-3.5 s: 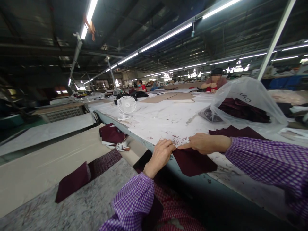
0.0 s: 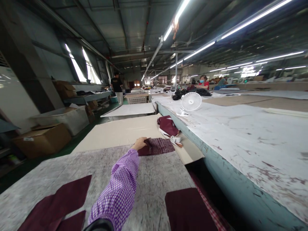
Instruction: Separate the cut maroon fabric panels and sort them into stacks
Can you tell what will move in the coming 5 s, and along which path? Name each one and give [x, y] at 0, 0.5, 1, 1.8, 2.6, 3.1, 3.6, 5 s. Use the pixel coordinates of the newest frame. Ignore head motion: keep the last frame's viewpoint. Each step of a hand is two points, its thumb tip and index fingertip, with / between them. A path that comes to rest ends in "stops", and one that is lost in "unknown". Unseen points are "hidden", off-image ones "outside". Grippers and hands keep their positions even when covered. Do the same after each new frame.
small stack of maroon fabric panels: hidden [146, 150] [182, 149] [299, 186] [307, 180] outside stops

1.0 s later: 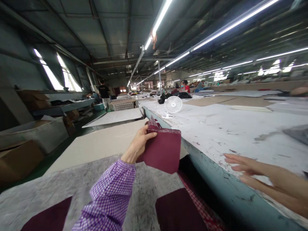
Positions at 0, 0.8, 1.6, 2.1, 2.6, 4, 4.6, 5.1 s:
maroon fabric panel: hidden [276, 191] [276, 190] [276, 188] outside hidden hidden hidden
small stack of maroon fabric panels: [162, 149] [250, 163] [250, 158] [262, 160] stops
left hand: [159, 134]/[158, 128] [221, 153]/[232, 153] [214, 155]/[217, 158] [252, 176]/[255, 178] [252, 179]/[253, 175] [277, 175]/[278, 173] [280, 181]/[290, 187] [281, 183]/[291, 193]

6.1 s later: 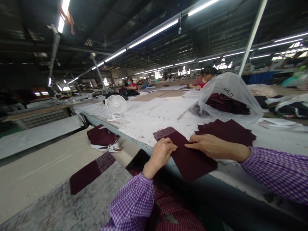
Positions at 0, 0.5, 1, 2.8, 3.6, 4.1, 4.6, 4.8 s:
maroon fabric panel: [193, 162] [193, 162] [192, 163] [218, 136] hidden hidden hidden hidden
maroon fabric panel: hidden hidden hidden hidden [138, 127] [180, 145] [184, 148] [200, 161]
left hand: [176, 147]/[178, 149] [172, 149]/[173, 150] [165, 148]/[168, 150] [173, 145]/[174, 146] [130, 130]/[129, 134] [180, 157]/[184, 157] [181, 160]/[186, 160] [202, 181]/[201, 171]
right hand: [198, 146]/[185, 148] [194, 144]/[176, 147] [188, 144]/[170, 150] [227, 130]/[224, 126] [177, 144]/[174, 139] [186, 131]/[180, 143] [191, 129]/[187, 137] [191, 149]/[182, 131]

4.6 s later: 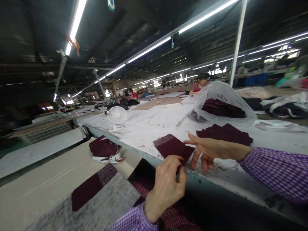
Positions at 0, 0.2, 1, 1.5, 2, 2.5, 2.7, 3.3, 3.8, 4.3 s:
maroon fabric panel: [182, 155] [198, 168] [191, 163] [193, 165] stops
left hand: [180, 167]/[184, 167] [200, 188]/[198, 177] [174, 137]/[180, 147] [183, 148]/[186, 147] [183, 148]/[187, 147] [184, 148]/[187, 151] [184, 148]/[187, 151] [175, 153]/[177, 157] [173, 156]/[172, 158] [166, 157]/[169, 160]
right hand: [187, 136]/[186, 144] [188, 155]/[180, 138] [191, 150]/[182, 135] [193, 148]/[187, 141] [189, 144]/[188, 146] [192, 146]/[189, 148] [194, 142]/[187, 144] [193, 148]/[184, 152] [192, 150]/[175, 153] [191, 149]/[174, 154]

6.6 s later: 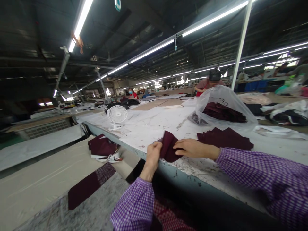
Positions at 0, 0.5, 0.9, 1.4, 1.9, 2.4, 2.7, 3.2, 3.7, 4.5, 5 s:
maroon fabric panel: [168, 144] [152, 140] [208, 182] [209, 180] [209, 180] [209, 182] [211, 183] [208, 182] [209, 183] [205, 180] [219, 144]
left hand: [158, 144]/[159, 147] [152, 144]/[154, 147] [196, 171]/[197, 169] [195, 157]/[198, 159] [196, 158]/[199, 161] [196, 160]/[201, 162] [197, 159]/[202, 161] [187, 161]/[189, 164] [182, 161]/[184, 164] [175, 155]/[176, 154] [177, 153]/[178, 155]
right hand: [177, 150]/[175, 150] [179, 137]/[176, 143] [201, 163]/[191, 149] [207, 155]/[203, 155] [205, 155]/[204, 157] [208, 157]/[204, 159] [207, 156]/[201, 159] [209, 160]/[197, 162] [205, 159]/[185, 162] [197, 161]/[184, 156] [219, 136]/[221, 136]

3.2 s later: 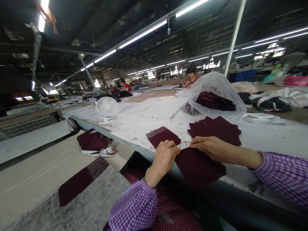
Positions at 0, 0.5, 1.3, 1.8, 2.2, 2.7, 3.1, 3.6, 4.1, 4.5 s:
maroon fabric panel: [199, 168] [199, 169] [196, 166] [210, 132] hidden hidden hidden hidden hidden hidden
maroon fabric panel: hidden hidden hidden hidden [164, 137] [128, 134] [121, 125] [187, 149] [199, 161] [192, 155]
left hand: [179, 151]/[181, 153] [174, 151]/[176, 153] [167, 146]/[168, 145] [169, 143]/[170, 145] [161, 139]/[164, 142] [121, 132]/[120, 131] [112, 122]/[111, 129] [186, 163]/[189, 166] [184, 144]/[187, 143] [180, 143]/[187, 142]
right hand: [200, 148]/[189, 151] [196, 147]/[177, 151] [189, 149]/[176, 146] [210, 125]/[212, 124] [178, 132]/[176, 135] [164, 142]/[160, 139] [166, 142]/[161, 140] [184, 139]/[179, 136] [194, 146]/[184, 135] [195, 138]/[198, 143]

